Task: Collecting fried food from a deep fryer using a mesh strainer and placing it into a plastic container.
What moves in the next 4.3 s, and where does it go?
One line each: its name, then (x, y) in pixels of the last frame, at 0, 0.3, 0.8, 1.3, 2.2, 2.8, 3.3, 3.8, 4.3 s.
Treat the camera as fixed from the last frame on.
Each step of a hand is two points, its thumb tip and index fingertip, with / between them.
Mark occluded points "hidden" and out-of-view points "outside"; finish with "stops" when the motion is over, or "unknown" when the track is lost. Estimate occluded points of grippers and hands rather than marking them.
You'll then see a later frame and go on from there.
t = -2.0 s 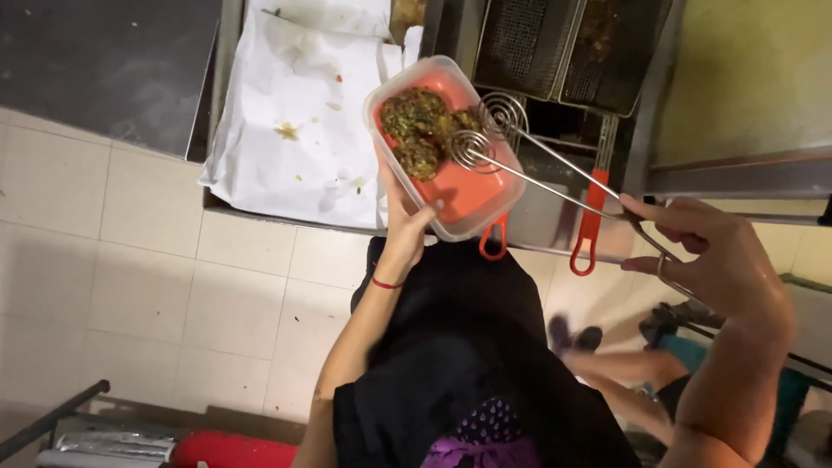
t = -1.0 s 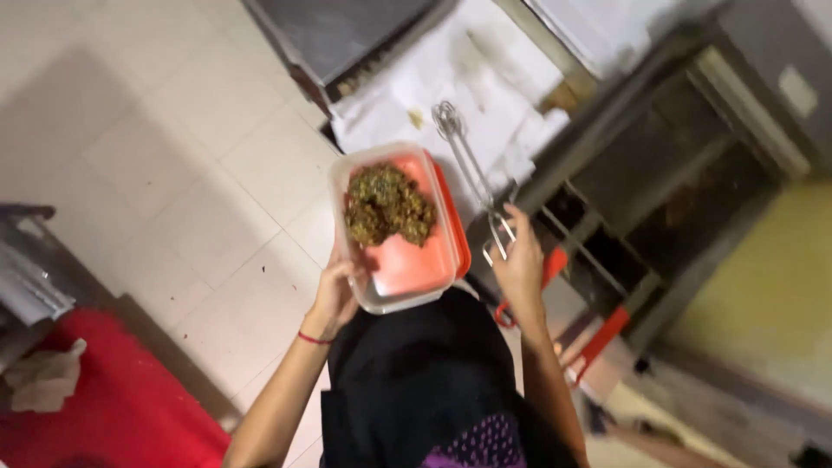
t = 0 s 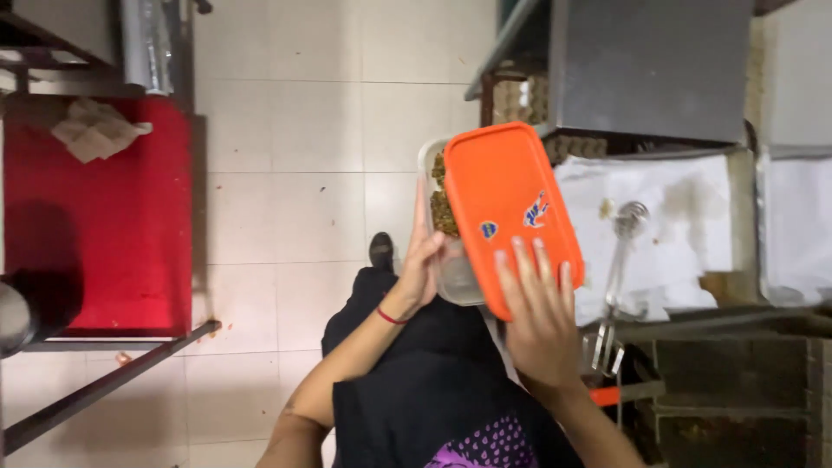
clear rectangular food container: (458, 218) (424, 177) (349, 182) (322, 241) outside outside outside (207, 376) (170, 325)
orange lid with stickers: (512, 218) (427, 169) (352, 180) (325, 242) outside outside outside (206, 376) (170, 325)
left hand: (449, 236)/(421, 182) (413, 206)/(365, 138) (319, 210)/(266, 149) (284, 249)/(285, 249) outside outside outside outside outside
right hand: (532, 304)/(500, 257) (372, 267)/(395, 212) (366, 135)/(388, 138) (314, 197)/(322, 202) outside outside outside (218, 370)/(224, 363) (182, 321)/(184, 319)

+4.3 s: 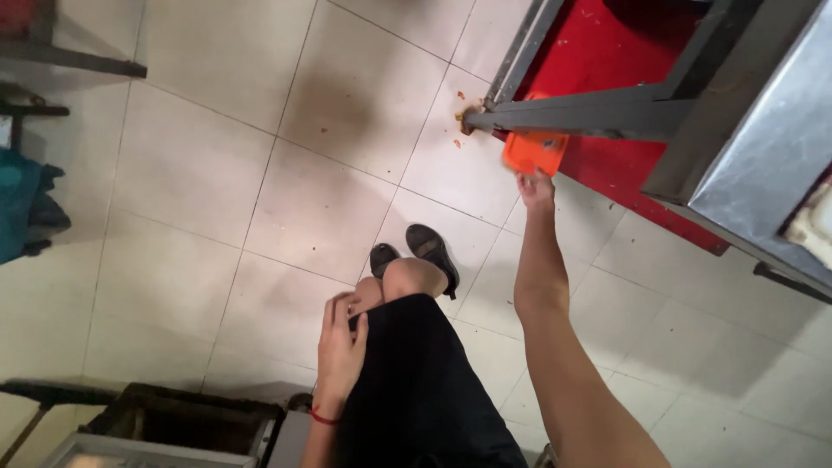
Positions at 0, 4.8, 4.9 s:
left hand: (363, 314)/(360, 299) outside outside

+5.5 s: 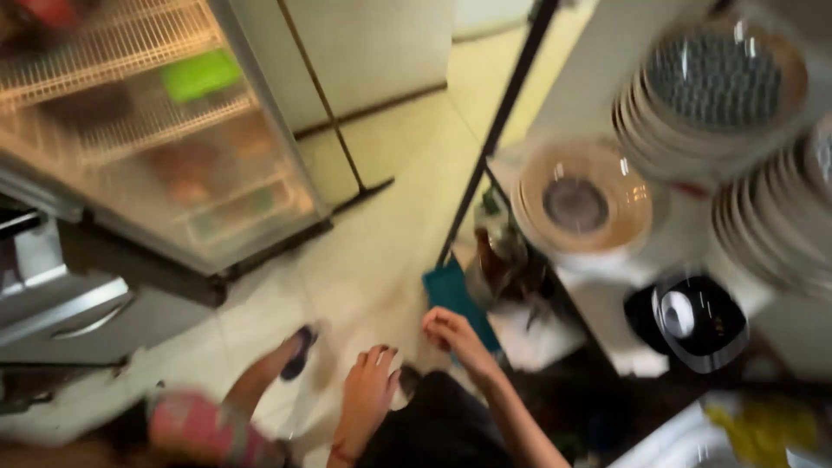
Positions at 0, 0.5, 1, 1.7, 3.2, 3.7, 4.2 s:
left hand: (399, 364)/(397, 344) (308, 210)/(306, 199) (459, 34)/(453, 50) outside outside outside outside
right hand: (425, 318)/(429, 326) (346, 129)/(345, 135) outside outside outside outside outside

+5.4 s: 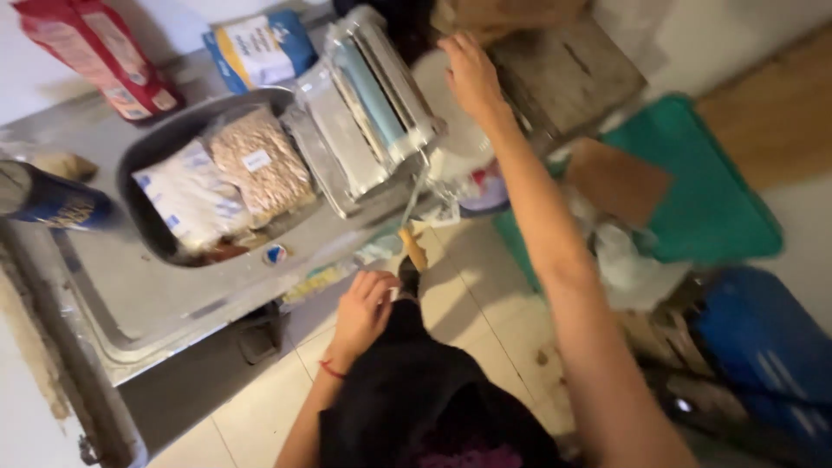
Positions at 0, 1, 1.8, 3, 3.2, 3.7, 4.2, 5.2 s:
clear oval plastic container: (449, 114) (449, 114) (457, 112) (460, 106) (511, 70) (396, 313) outside outside
left hand: (390, 294)/(400, 290) (498, 218)/(500, 200) (527, 219)/(531, 203) (515, 246)/(516, 234) (506, 266)/(504, 251) (452, 396)/(362, 361) outside outside
right hand: (453, 73)/(441, 49) (446, 53)/(434, 55) (452, 49)/(438, 54) (460, 43)/(444, 27) (518, 12)/(519, 10) (344, 308)/(371, 277) outside outside

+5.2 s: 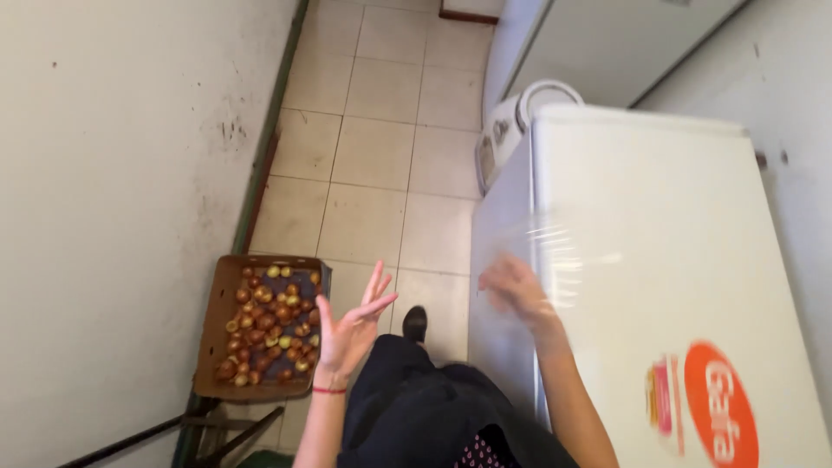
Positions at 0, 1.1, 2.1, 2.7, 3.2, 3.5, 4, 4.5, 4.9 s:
clear oval plastic container: (553, 266) outside outside outside outside outside outside outside outside
left hand: (314, 296)/(395, 295) outside outside outside outside outside outside outside outside
right hand: (497, 270)/(507, 277) outside outside outside outside outside outside outside outside

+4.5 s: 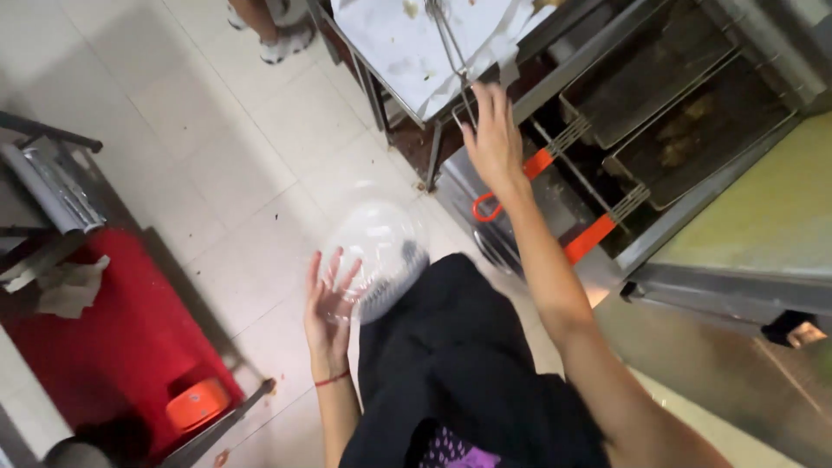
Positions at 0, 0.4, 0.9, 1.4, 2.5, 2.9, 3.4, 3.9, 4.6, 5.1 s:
metal spiral strainer tongs: (452, 58) (462, 28) (669, 123) (686, 165) (730, 133) (676, 144) (673, 127) (712, 95) (688, 144) (574, 102)
clear oval plastic container: (368, 257) (323, 132) (401, 22) (536, 82) (557, 82) (534, 98) (567, 83) (565, 94) (513, 64) (525, 42)
brown fried fritter: hidden hidden hidden hidden (508, 70) (486, 82) (520, 65) (518, 77) (458, 52) (463, 43)
brown fried fritter: hidden hidden hidden hidden (721, 82) (697, 108) (665, 38) (555, 83) (495, 52) (495, 37)
golden fried fritter: hidden hidden hidden hidden outside outside outside (739, 36) (705, 76) outside
left hand: (322, 288)/(318, 260) (264, 134)/(277, 117) outside (482, 54)/(493, 47) (490, 34)/(514, 44) (470, 43)/(495, 54) (515, 33)/(531, 43) (512, 41)/(528, 52) (443, 17)/(463, 20) (445, 16)/(469, 19)
right hand: (465, 138)/(473, 96) (463, 101)/(486, 71) (609, 173)/(649, 170) (649, 192)/(674, 188) (678, 170)/(702, 180) (647, 168)/(666, 171) (647, 226)/(669, 195) (652, 192)/(686, 184) (659, 188)/(685, 176) (597, 205)/(611, 155)

